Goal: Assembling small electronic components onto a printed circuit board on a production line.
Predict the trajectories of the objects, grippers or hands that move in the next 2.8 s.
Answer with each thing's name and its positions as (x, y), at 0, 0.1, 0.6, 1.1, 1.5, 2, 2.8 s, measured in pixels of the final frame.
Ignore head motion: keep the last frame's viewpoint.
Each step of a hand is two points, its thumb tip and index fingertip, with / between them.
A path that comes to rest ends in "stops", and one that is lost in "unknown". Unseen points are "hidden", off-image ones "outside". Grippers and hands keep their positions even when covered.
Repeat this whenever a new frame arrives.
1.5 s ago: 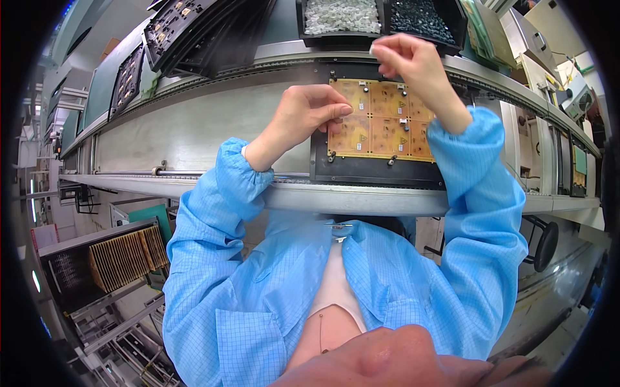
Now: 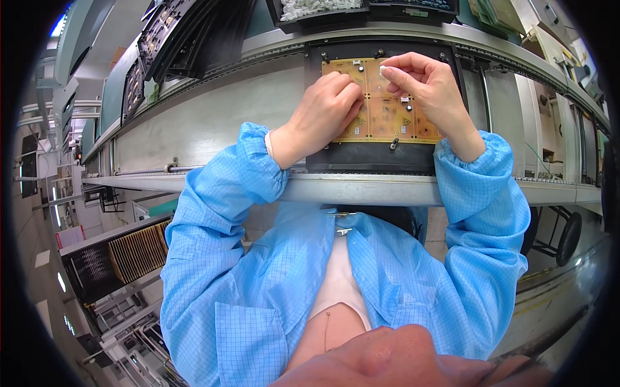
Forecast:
small white plastic connector: (383, 70) (384, 72) (390, 29) hidden hidden hidden hidden
left hand: (360, 105)/(355, 99) (362, 107)/(358, 101) (365, 100)/(367, 92) (367, 103)/(373, 98) (370, 115)/(372, 111) (373, 116)/(375, 113) (376, 116)/(376, 112)
right hand: (386, 70)/(382, 65) (388, 71)/(383, 66) (394, 29)/(390, 28) (415, 62)/(405, 55) (421, 126)/(415, 117) (419, 132)/(414, 117) (423, 130)/(423, 116)

